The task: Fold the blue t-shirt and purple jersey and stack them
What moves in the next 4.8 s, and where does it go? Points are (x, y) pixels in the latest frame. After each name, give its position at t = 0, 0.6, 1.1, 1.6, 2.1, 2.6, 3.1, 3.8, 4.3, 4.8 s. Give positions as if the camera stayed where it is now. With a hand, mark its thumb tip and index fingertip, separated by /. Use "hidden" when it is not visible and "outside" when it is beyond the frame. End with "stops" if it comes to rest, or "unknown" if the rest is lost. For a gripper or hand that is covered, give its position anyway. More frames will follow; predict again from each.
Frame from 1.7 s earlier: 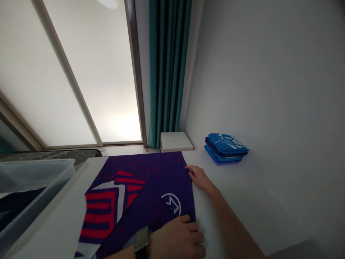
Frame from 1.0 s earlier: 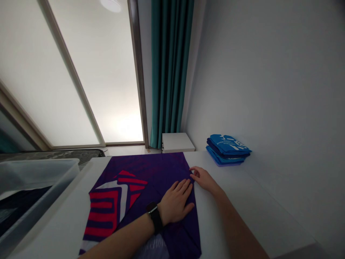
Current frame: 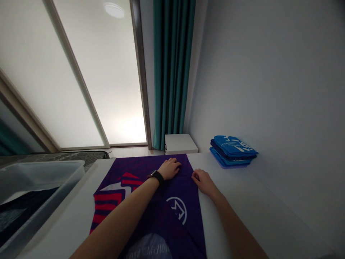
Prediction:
left hand: (178, 168)/(180, 166) (179, 168)/(181, 167) (178, 169)/(180, 165) (165, 177)/(168, 172) (159, 183)/(163, 180) (185, 207)/(189, 190) (196, 219)/(193, 194) (196, 220)/(193, 194) unknown
right hand: (193, 177)/(192, 178) (195, 176)/(191, 172) (194, 179)/(190, 174) (193, 179)/(190, 174) (194, 179)/(190, 174) (196, 177)/(191, 173) (200, 172)/(194, 169) (191, 173)/(191, 176) (200, 171)/(195, 171) (198, 198)/(191, 185)

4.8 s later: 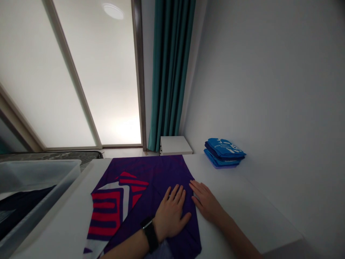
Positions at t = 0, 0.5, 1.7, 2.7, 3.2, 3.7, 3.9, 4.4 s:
left hand: (192, 215)/(188, 192) (192, 214)/(188, 192) (150, 206)/(154, 187) (153, 211)/(158, 190) (153, 211)/(158, 190) (154, 210)/(159, 190) (154, 210)/(159, 191) (153, 213)/(159, 191)
right hand: (193, 196)/(187, 184) (196, 192)/(191, 182) (170, 186)/(163, 182) (176, 168)/(176, 167) (176, 167)/(177, 168) (177, 169)/(175, 163) (176, 182)/(172, 175) (173, 221)/(169, 200)

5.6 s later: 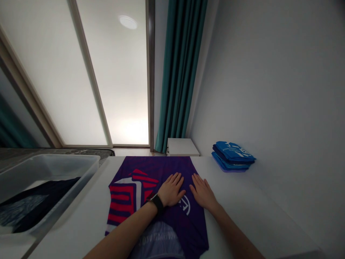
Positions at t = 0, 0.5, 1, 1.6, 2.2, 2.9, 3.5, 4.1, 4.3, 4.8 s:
left hand: (186, 191)/(184, 179) (189, 179)/(191, 172) (191, 181)/(191, 172) (191, 181)/(191, 172) (202, 194)/(199, 180) (208, 216)/(202, 194) (214, 243)/(204, 200) (144, 214)/(151, 191) (141, 217)/(147, 193) (151, 243)/(159, 206)
right hand: (191, 185)/(192, 176) (190, 186)/(192, 176) (188, 190)/(192, 178) (192, 213)/(193, 193) (206, 196)/(199, 184) (202, 193)/(197, 184) (200, 194)/(198, 183) (182, 203)/(179, 187) (167, 216)/(165, 194) (162, 232)/(159, 205)

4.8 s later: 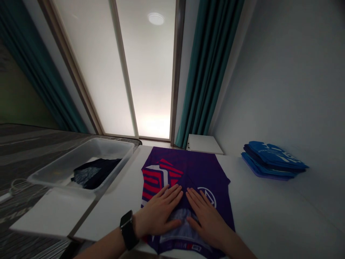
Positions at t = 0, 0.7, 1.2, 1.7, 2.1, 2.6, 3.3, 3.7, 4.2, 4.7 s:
purple jersey: (185, 189) (185, 189) (185, 189) (185, 192) (185, 192) (185, 192) (184, 175) (184, 176) (184, 177) (185, 184)
left hand: (179, 223)/(186, 194) (181, 241)/(188, 202) (171, 252)/(182, 220) (157, 258)/(160, 252) (156, 251)/(157, 258) (155, 240)/(159, 249) (167, 172)/(166, 173) (160, 171)/(161, 166) (149, 188)/(151, 183) (144, 199)/(147, 203)
right hand: (188, 217)/(185, 194) (190, 230)/(185, 204) (198, 244)/(190, 223) (207, 258)/(209, 255) outside/(210, 256) unknown

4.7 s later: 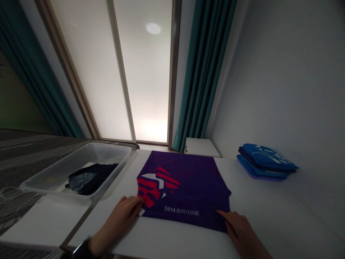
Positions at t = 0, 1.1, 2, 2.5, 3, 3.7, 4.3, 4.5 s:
purple jersey: (183, 188) (183, 193) (182, 200) (182, 201) (181, 193) (181, 182) (181, 182) (181, 178)
left hand: (142, 204)/(144, 207) (160, 184)/(162, 173) (155, 195)/(159, 181) (155, 198)/(158, 183) (162, 179)/(164, 168) (168, 166)/(168, 159) (163, 161)/(165, 157) (152, 154)/(155, 153)
right hand: (226, 222)/(216, 212) (201, 191)/(202, 180) unknown

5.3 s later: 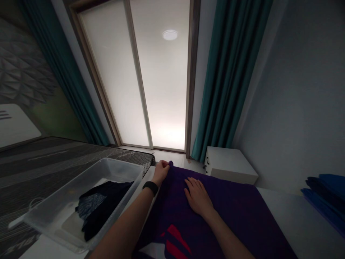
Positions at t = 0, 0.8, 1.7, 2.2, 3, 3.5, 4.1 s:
purple jersey: (210, 219) (210, 223) (207, 221) (207, 225) (209, 231) stops
left hand: (169, 166)/(169, 165) (166, 184)/(166, 175) (165, 184)/(165, 176) (166, 184)/(168, 184) (170, 201)/(172, 198) (167, 197)/(171, 198) (168, 196)/(172, 197)
right hand: (186, 188)/(184, 180) (189, 188)/(184, 184) (171, 176)/(165, 173) (173, 178)/(170, 179) (174, 198)/(173, 198) (178, 195)/(174, 194) (194, 187)/(190, 186)

